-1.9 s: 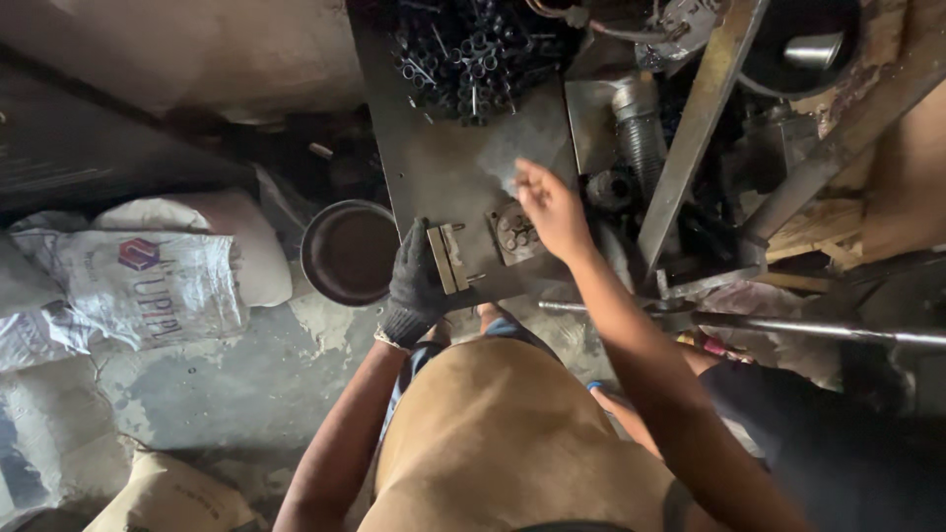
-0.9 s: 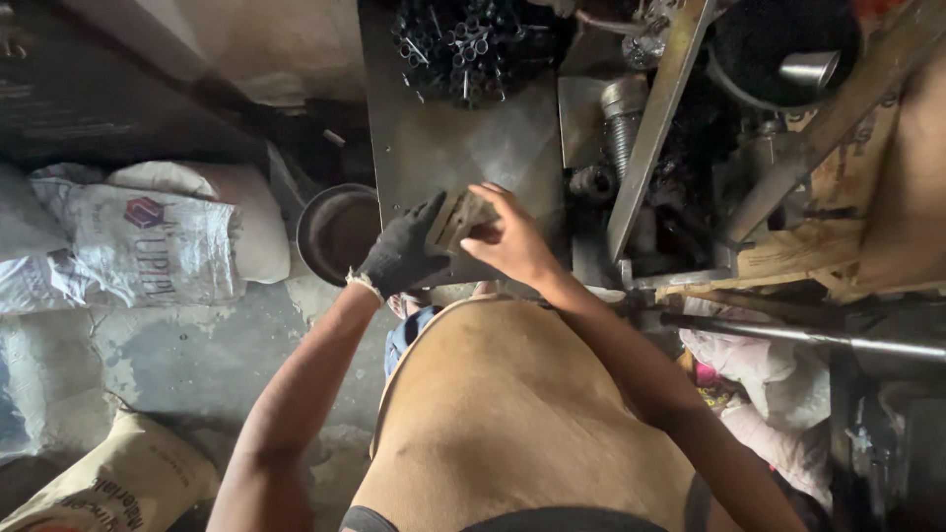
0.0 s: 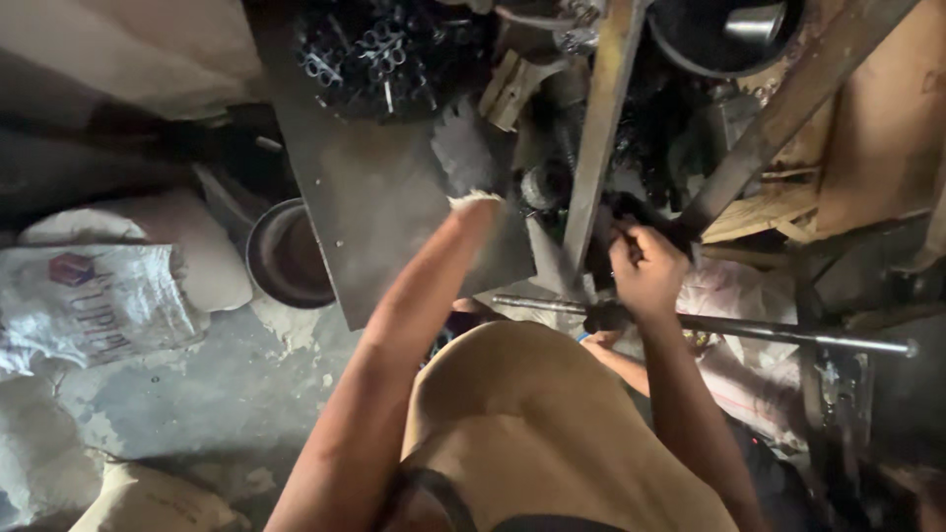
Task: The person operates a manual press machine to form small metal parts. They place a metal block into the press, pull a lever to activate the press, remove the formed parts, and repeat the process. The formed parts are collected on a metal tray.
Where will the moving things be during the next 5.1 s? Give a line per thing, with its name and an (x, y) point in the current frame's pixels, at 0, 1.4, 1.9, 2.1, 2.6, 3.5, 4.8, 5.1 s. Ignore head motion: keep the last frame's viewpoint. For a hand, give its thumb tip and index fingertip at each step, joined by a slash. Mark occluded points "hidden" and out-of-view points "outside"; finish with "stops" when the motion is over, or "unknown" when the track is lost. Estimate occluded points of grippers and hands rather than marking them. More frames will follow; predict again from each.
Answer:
steel mold half with guide pins: (500, 86) hidden hidden hidden hidden (511, 61) hidden hidden
long steel screw handle bar: (680, 322) (680, 322) (629, 296) (587, 361) (661, 292) (617, 293) (573, 284) (573, 282)
small press control lever: hidden hidden hidden hidden hidden hidden (775, 147) (739, 119)
left hand: (512, 122)/(473, 94) (506, 122)/(504, 100) (381, 288)/(380, 266) (381, 292)/(379, 271) (420, 311)/(428, 290) (479, 335)/(463, 336) (499, 321)/(494, 316) (500, 319)/(495, 314)
right hand: (618, 233)/(624, 226) (642, 234)/(649, 218) (679, 297)/(700, 277) (562, 302)/(560, 293) (850, 310)/(826, 287) (820, 222)/(809, 214) (776, 145)/(783, 130) (742, 127)/(741, 111)

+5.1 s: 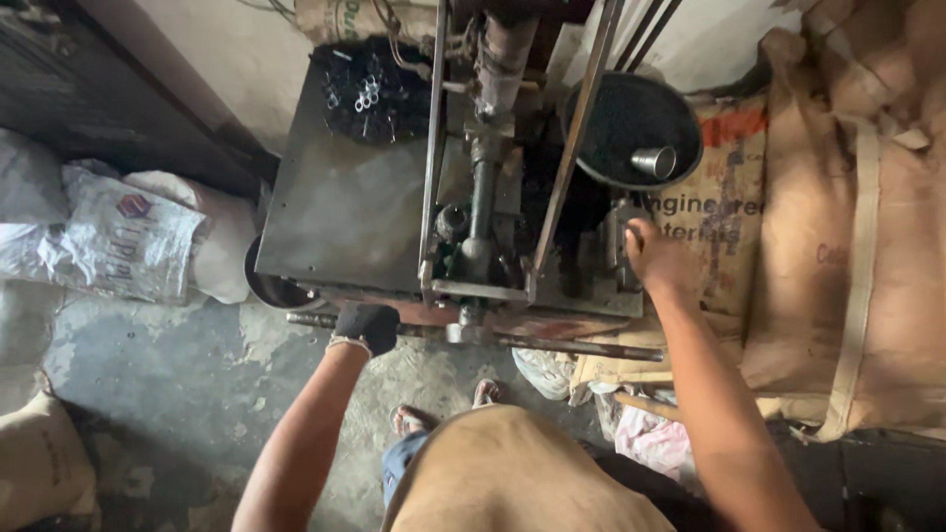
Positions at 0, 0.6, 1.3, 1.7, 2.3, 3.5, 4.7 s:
small press control lever: (631, 229) (640, 221) (641, 216) (640, 216) (637, 211) (654, 209) (647, 296)
left hand: (386, 330)/(387, 329) (399, 342)/(382, 342) (402, 336)/(386, 339) (402, 340)/(383, 340) (402, 337)/(386, 338) (401, 351)/(390, 352) (400, 331)/(383, 328)
right hand: (630, 234)/(636, 225) (635, 222)/(637, 218) (637, 217)/(639, 217) (638, 217)/(641, 215) (637, 213)/(641, 211) (670, 214)/(670, 205) (662, 286)/(668, 277)

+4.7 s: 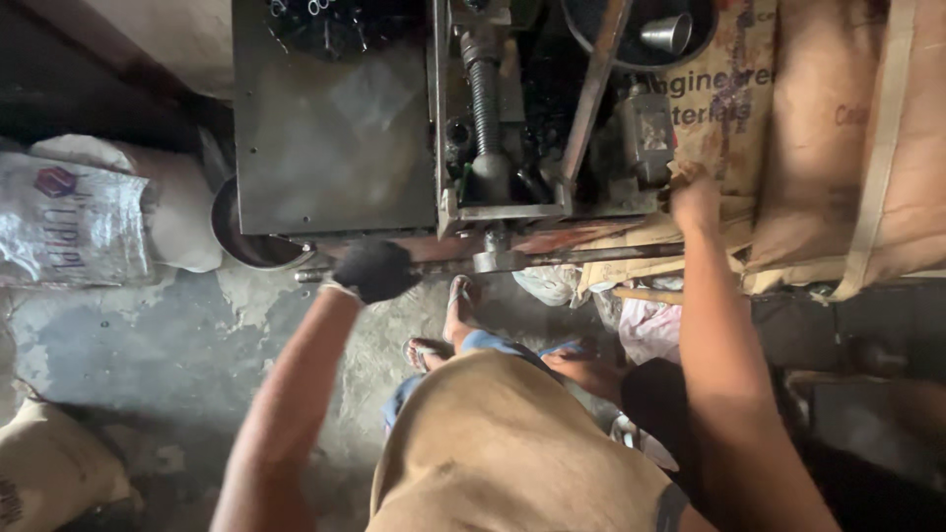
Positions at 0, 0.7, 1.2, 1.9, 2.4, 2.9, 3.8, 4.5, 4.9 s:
long steel screw handle bar: (495, 262) (499, 285) (510, 291) (511, 279) (511, 274) (518, 273) (511, 260) (508, 270) (529, 277)
small press control lever: (668, 189) (699, 170) stops
left hand: (418, 274)/(398, 274) (367, 272)/(352, 272) (377, 276)/(360, 276) (376, 267)/(364, 266) (374, 267)/(364, 264) (377, 267)/(365, 264) (366, 263)/(352, 264) (364, 265)/(350, 262) (371, 276)/(358, 276)
right hand: (680, 176)/(684, 165) (586, 68)/(585, 60) (532, 57)/(531, 58) outside unknown

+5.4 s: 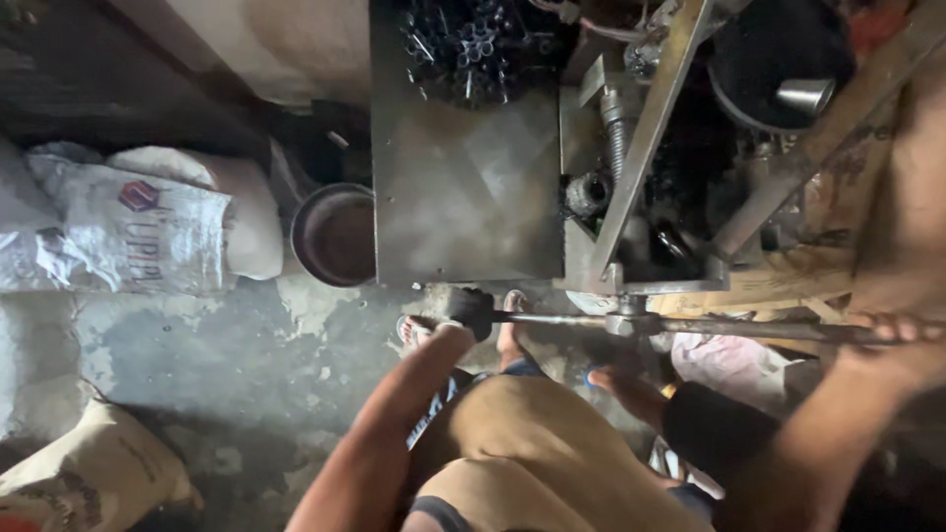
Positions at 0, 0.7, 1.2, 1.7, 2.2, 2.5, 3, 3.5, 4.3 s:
steel mold half with guide pins: (593, 80) (593, 80) (593, 80) (575, 81) (555, 95) (544, 103) (431, 229) (456, 191) hidden
steel mold half with round cavities: hidden hidden hidden hidden hidden (572, 83) (450, 216) (468, 214) (483, 234)
long steel screw handle bar: (665, 325) (597, 333) (683, 334) (680, 351) stops
left hand: (498, 315)/(488, 316) (436, 271)/(440, 259) (448, 274)/(454, 261) (588, 121)/(577, 85) (600, 76)/(561, 54) (545, 105)/(521, 77) (444, 252)/(417, 192) (465, 190)/(467, 154) (481, 252)/(497, 179)
right hand: outside/(928, 332) (600, 299)/(604, 305) (886, 329)/(874, 327) (720, 55)/(703, 63) (645, 89)/(639, 84) (664, 147)/(655, 148) (621, 238)/(626, 236) (623, 236)/(627, 230) (619, 233)/(624, 227)

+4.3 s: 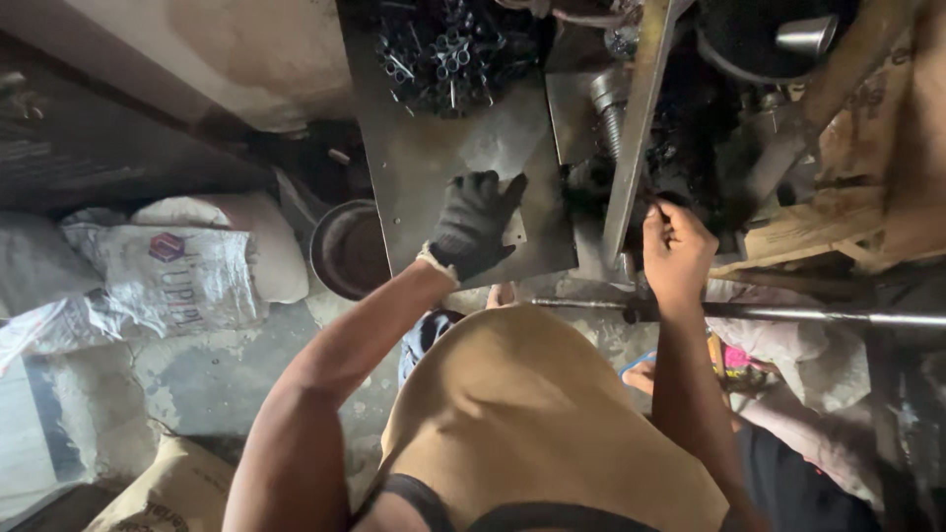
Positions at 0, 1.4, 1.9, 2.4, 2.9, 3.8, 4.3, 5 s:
steel mold half with guide pins: hidden (440, 232) (439, 240) (439, 237) (429, 220) (554, 81) hidden hidden
steel mold half with round cavities: (511, 226) (486, 211) (486, 211) (482, 217) (456, 223) (574, 81) hidden hidden
left hand: (514, 246)/(519, 171) (454, 274)/(397, 195) (454, 276)/(403, 204) (450, 273)/(408, 206) (440, 257)/(418, 194) (575, 107)/(537, 77) (551, 69)/(543, 44) (586, 77)/(569, 75)
right hand: (654, 205)/(657, 199) (528, 168)/(524, 168) (524, 95)/(523, 91) (522, 222)/(476, 184) (466, 256)/(441, 195) (678, 214)/(687, 197) (662, 212)/(671, 205) (673, 208)/(679, 206)

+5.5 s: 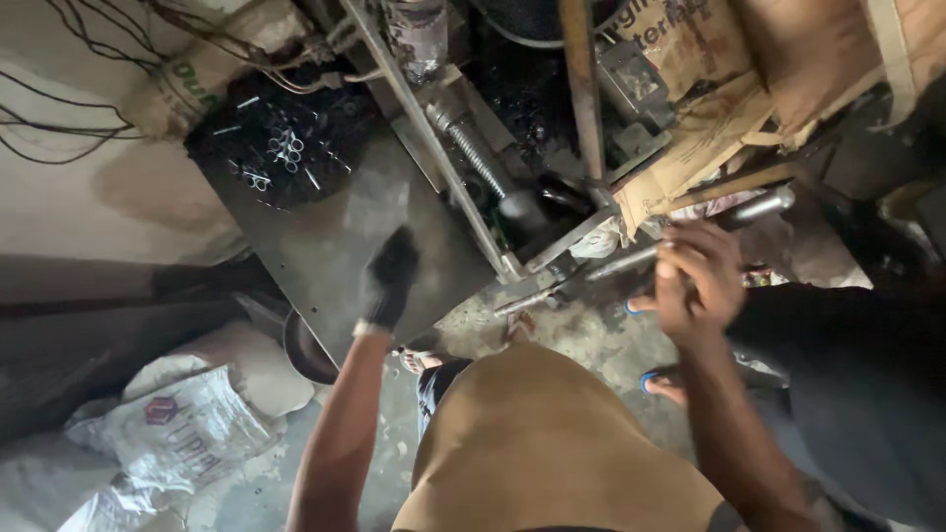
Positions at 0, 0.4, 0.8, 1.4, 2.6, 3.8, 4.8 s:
long steel screw handle bar: (636, 260) (565, 299) (538, 320) (655, 281) (570, 285) (548, 280) (556, 281)
small press control lever: hidden hidden hidden hidden (697, 102) (630, 61) (634, 58)
left hand: (411, 252)/(402, 230) (373, 333)/(365, 316) (378, 337)/(376, 319) (524, 355)/(521, 325) (495, 352)/(479, 357) (500, 340)/(498, 336) (519, 333)/(507, 336)
right hand: (646, 262)/(655, 244) (622, 271)/(639, 229) (537, 353)/(515, 338) (815, 168)/(835, 156) (721, 152)/(708, 155) (634, 61)/(633, 56) (639, 64)/(644, 64)

